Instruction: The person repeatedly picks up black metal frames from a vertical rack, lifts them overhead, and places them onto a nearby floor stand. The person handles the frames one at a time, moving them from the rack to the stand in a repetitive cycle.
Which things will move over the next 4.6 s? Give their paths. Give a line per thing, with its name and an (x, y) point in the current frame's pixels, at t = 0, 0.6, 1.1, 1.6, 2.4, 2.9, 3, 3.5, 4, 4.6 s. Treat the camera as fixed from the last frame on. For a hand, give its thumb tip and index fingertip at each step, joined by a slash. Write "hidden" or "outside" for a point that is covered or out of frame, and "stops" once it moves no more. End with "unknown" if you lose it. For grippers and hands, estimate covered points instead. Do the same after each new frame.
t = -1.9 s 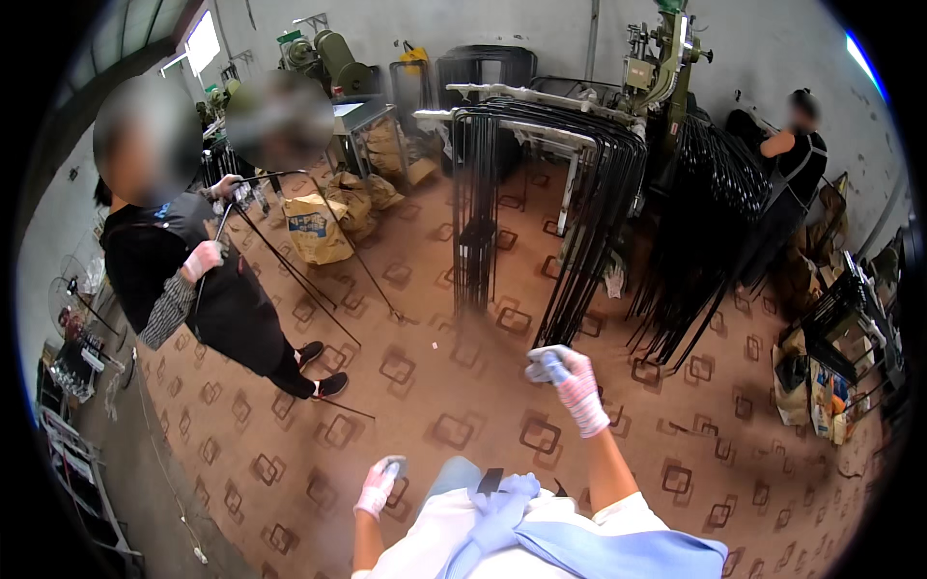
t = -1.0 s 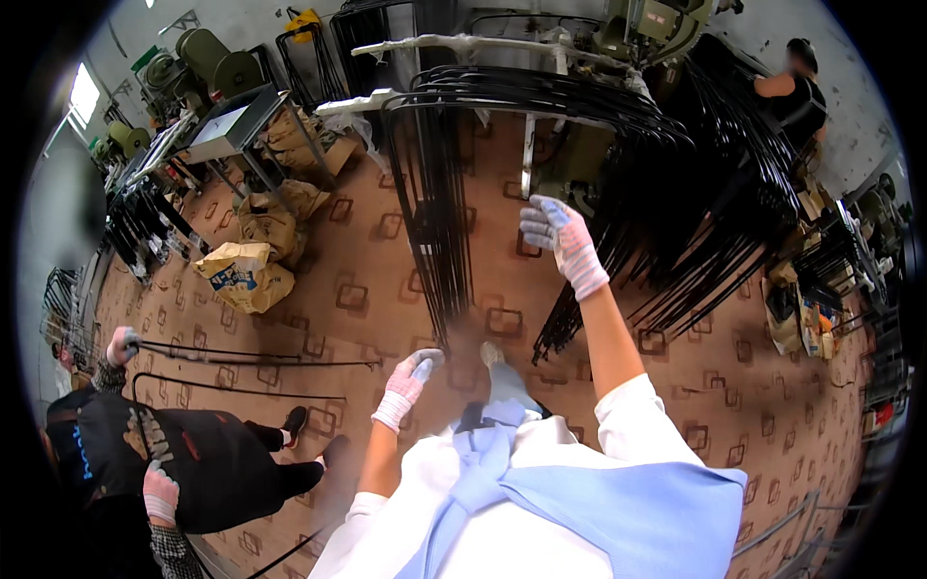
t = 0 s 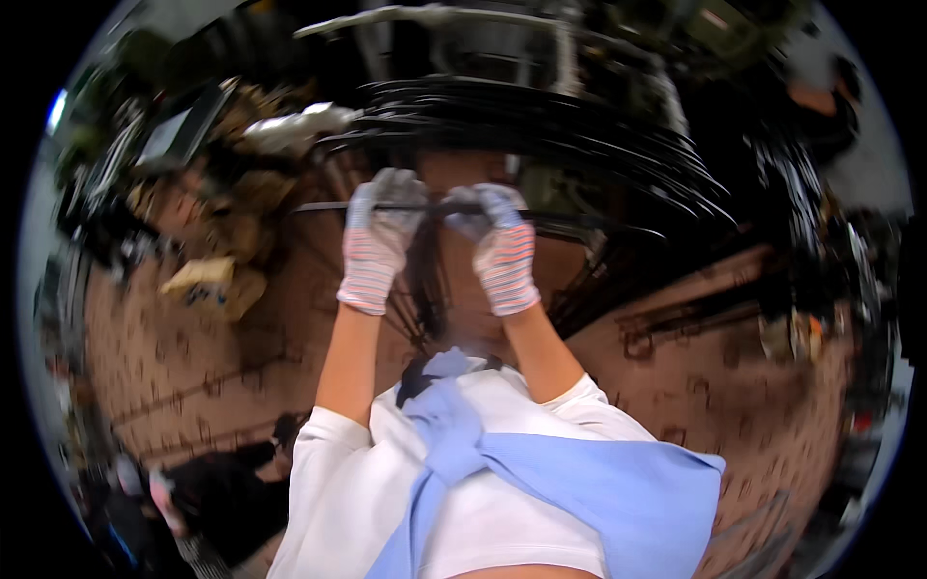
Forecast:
black U-shaped metal frame: (471, 211) (511, 179) (513, 182) (496, 178) (437, 201) (442, 204) (442, 210) (439, 221) (432, 240) (426, 251)
black U-shaped metal frame: (500, 143) (500, 143) (500, 143) (500, 143) (438, 148) (443, 153) (440, 160) (442, 159) (465, 144) (477, 154)
left hand: (366, 187)/(389, 173) (393, 142)/(394, 137) (392, 140)/(395, 140) (385, 144)/(388, 146) (400, 179)/(391, 163) (402, 189)/(386, 167) (400, 185)/(389, 169) (404, 195)/(397, 173) (403, 212)/(410, 200) (404, 215)/(415, 206)
right hand: (494, 196)/(488, 187) (612, 181)/(600, 177) (601, 192)/(602, 183) (598, 198)/(602, 188) (575, 161)/(562, 145) (575, 174)/(570, 164) (574, 174)/(570, 166) (571, 174)/(575, 166) (575, 163)/(574, 151) (575, 161)/(565, 143)

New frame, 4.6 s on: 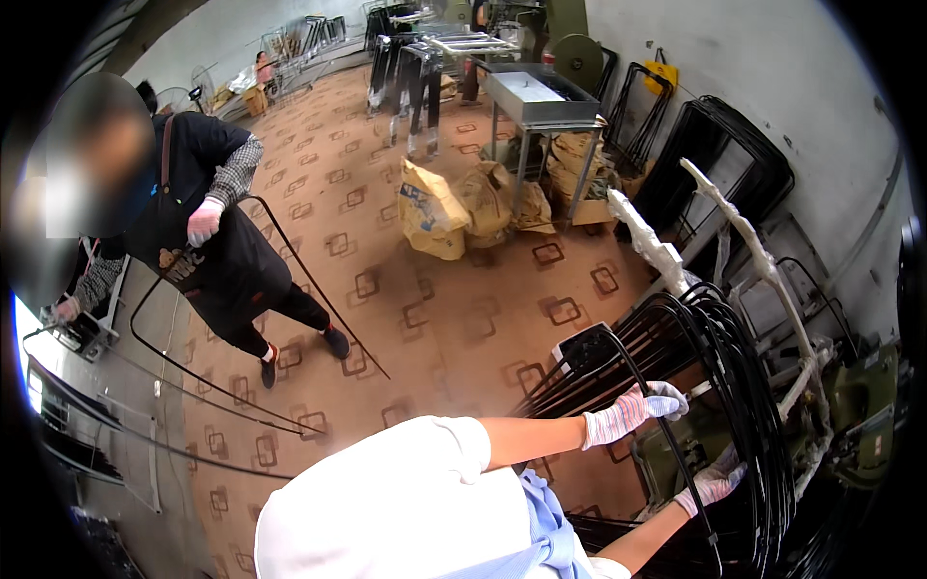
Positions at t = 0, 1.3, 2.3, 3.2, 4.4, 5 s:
black U-shaped metal frame: (672, 441) (659, 427) (644, 433) (641, 506) outside outside
black U-shaped metal frame: (729, 413) (730, 390) hidden (650, 492) outside outside
left hand: (677, 404)/(683, 405) (665, 407)/(672, 384) (662, 434)/(674, 422) (605, 358)/(628, 368) (332, 446)/(319, 457) (187, 461)/(173, 469)
right hand: (744, 463)/(749, 447) (724, 432)/(731, 431) (729, 453)/(729, 438) (655, 551)/(687, 504) outside unknown

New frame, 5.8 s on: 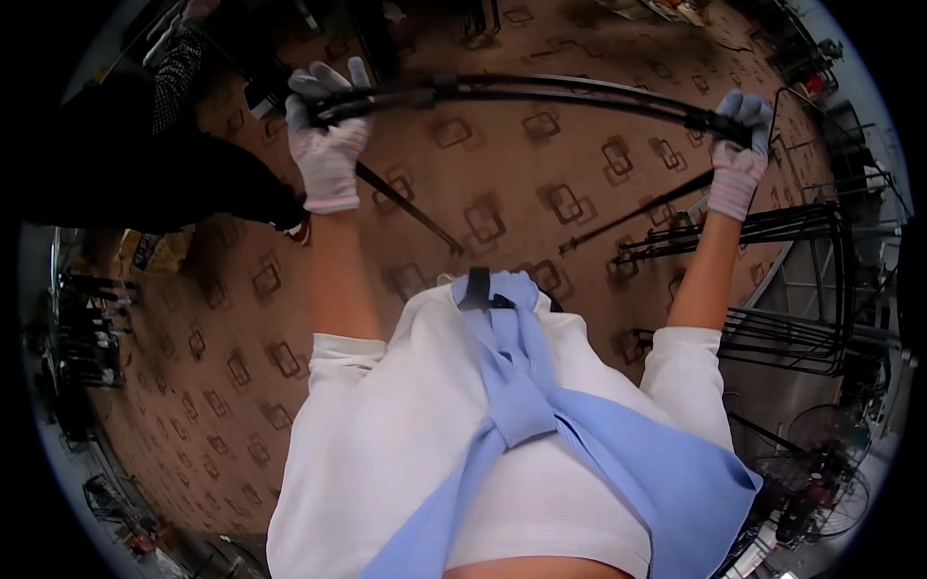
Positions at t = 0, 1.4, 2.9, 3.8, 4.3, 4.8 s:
black U-shaped metal frame: (536, 97) (717, 304) (777, 376) (788, 364) stops
black U-shaped metal frame: (536, 81) (724, 298) (780, 374) (790, 360) stops
left hand: (294, 90)/(295, 75) (544, 156)/(537, 149) (774, 247)/(761, 254) (809, 274)/(799, 294) stops
right hand: (766, 120)/(767, 114) (790, 361)/(790, 374) (787, 453)/(786, 451) (827, 292)/(823, 294) (823, 285)/(828, 288) (822, 284)/(822, 279)

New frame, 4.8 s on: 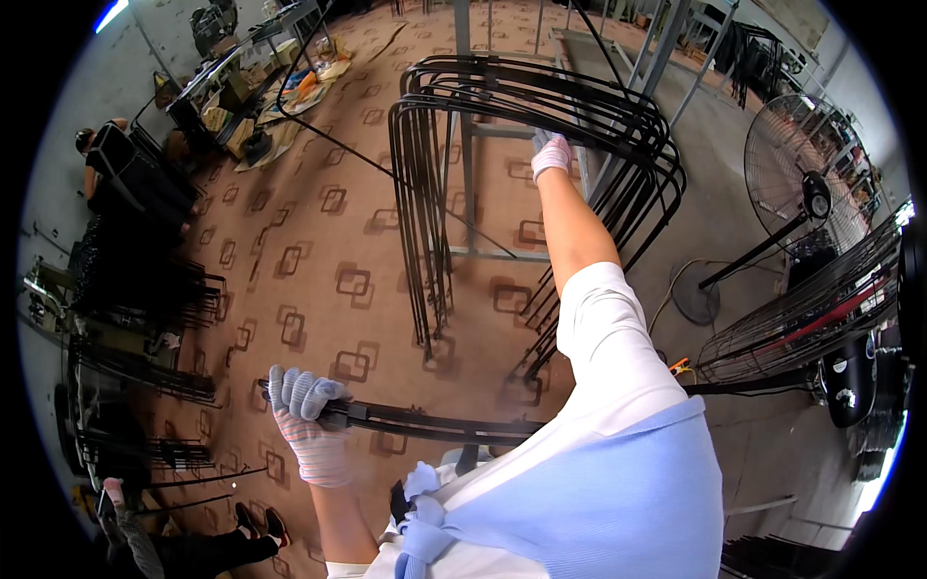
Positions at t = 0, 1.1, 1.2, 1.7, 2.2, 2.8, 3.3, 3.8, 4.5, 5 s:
black U-shaped metal frame: (442, 434) (443, 436) (437, 440) (425, 446) (393, 470) (382, 513) (425, 503) (449, 519) (398, 500) (365, 514)
black U-shaped metal frame: (442, 423) (443, 424) (437, 428) (425, 433) (393, 456) (382, 504) (426, 491) (450, 509) (395, 485) (359, 500)
black U-shaped metal frame: (533, 119) (516, 117) (509, 117) (553, 201) (373, 352) (365, 467) (435, 471) (452, 501) (384, 487) (349, 499)
left hand: (279, 365)/(292, 407) (277, 366)/(290, 408) (269, 381)/(288, 420) (272, 387)/(282, 421) (266, 415)/(292, 388) (262, 456)/(288, 413) (265, 447)/(273, 436) (248, 441)/(251, 425) (210, 454)/(222, 417) (191, 471)/(196, 449)
right hand: (561, 132)/(559, 125) (527, 114)/(525, 118) (520, 115)/(519, 119) (501, 175)/(487, 180) (434, 356)/(402, 348) (504, 457)/(476, 446) (505, 551)/(495, 519) (611, 512)/(593, 457) (690, 441)/(687, 419) (685, 443)/(670, 415)

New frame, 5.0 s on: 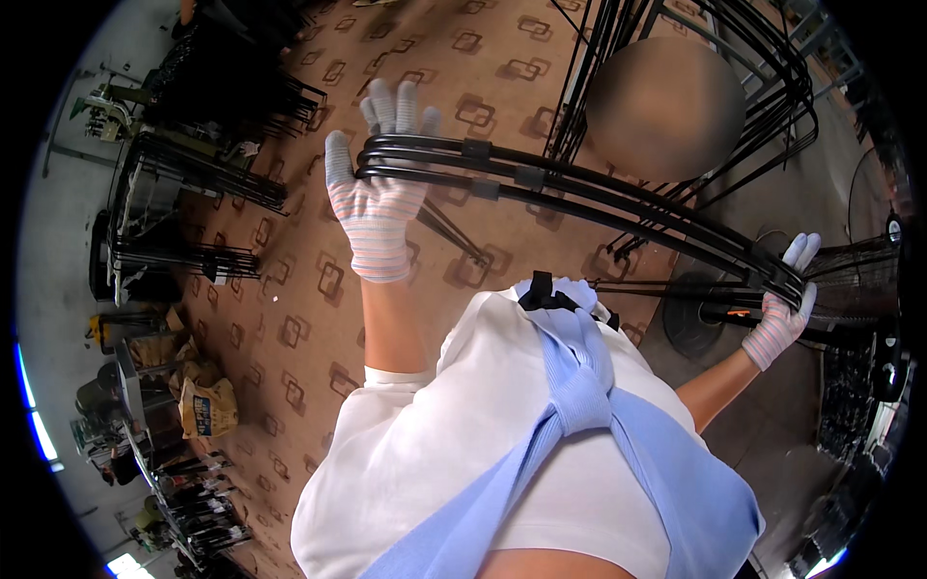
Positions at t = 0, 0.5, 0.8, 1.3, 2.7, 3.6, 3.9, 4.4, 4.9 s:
black U-shaped metal frame: (587, 214) (609, 223) (629, 226) (625, 224) (595, 221) (597, 215) (590, 213) (595, 210) (609, 138)
black U-shaped metal frame: (591, 191) (614, 209) (635, 212) (632, 209) (599, 206) (601, 199) (594, 199) (598, 197) (611, 128)
black U-shaped metal frame: (594, 177) (618, 195) (638, 201) (635, 198) (602, 196) (604, 189) (597, 188) (600, 187) (614, 120)
left hand: (332, 134)/(367, 100) (368, 136)/(363, 118) (365, 135)/(360, 117) (367, 140)/(356, 125) (375, 144)/(358, 155) (377, 143)/(366, 149) (387, 146)/(380, 150) (389, 141)/(388, 142) (393, 97)/(395, 87)
right hand: (816, 283)/(815, 243) (798, 275)/(806, 250) (793, 269)/(796, 247) (791, 275)/(792, 246) (794, 277)/(799, 251) (797, 281)/(797, 251) (801, 285)/(801, 263) (804, 287)/(803, 275) (808, 231)/(798, 220)

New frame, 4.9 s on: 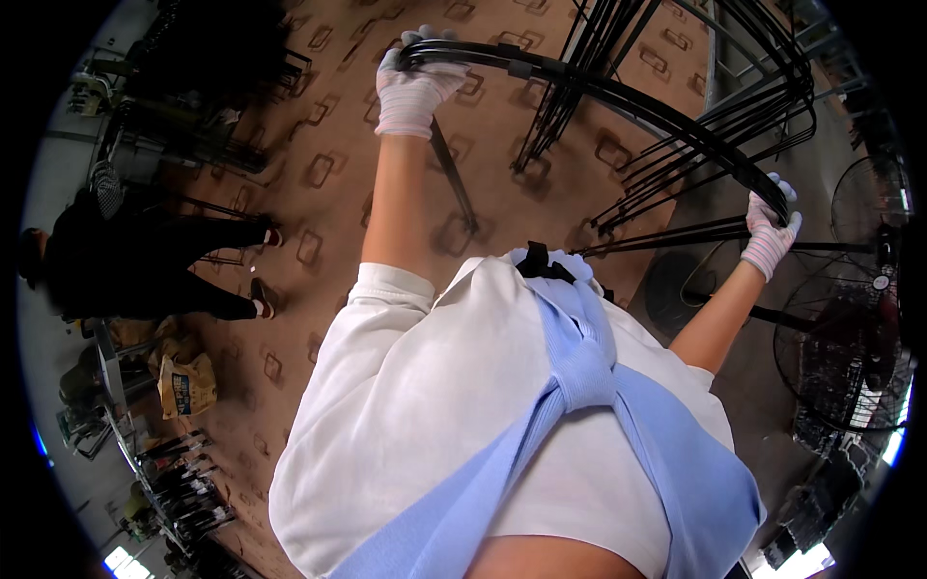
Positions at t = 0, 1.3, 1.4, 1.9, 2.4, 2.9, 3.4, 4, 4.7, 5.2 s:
black U-shaped metal frame: (616, 101) (609, 149) (606, 150) (602, 162) (615, 173) (633, 213) (647, 226) (650, 234) (670, 218) (661, 188)
black U-shaped metal frame: (618, 93) (612, 133) (610, 134) (607, 146) (621, 157) (633, 200) (644, 223) (648, 231) (675, 202) (666, 175)
black U-shaped metal frame: (621, 85) (616, 121) (614, 121) (612, 135) (626, 146) (634, 188) (641, 221) (646, 228) (679, 185) (671, 164)
left hand: (397, 48)/(402, 36) (373, 62)/(391, 55) (372, 64)/(388, 58) (393, 71)/(390, 68) (406, 70)/(403, 76) (417, 147)/(410, 123) (348, 155)/(344, 167) (322, 145)/(325, 158) (391, 69)/(408, 55) (399, 53)/(422, 45)
right hand: (799, 214)/(791, 201) (801, 240)/(804, 218) (801, 242)/(803, 219) (801, 245)/(804, 232) (796, 249)/(803, 244) (791, 272)/(789, 263) (797, 297)/(790, 290) (798, 301)/(793, 307) (796, 287)/(797, 254) (786, 252)/(790, 254)

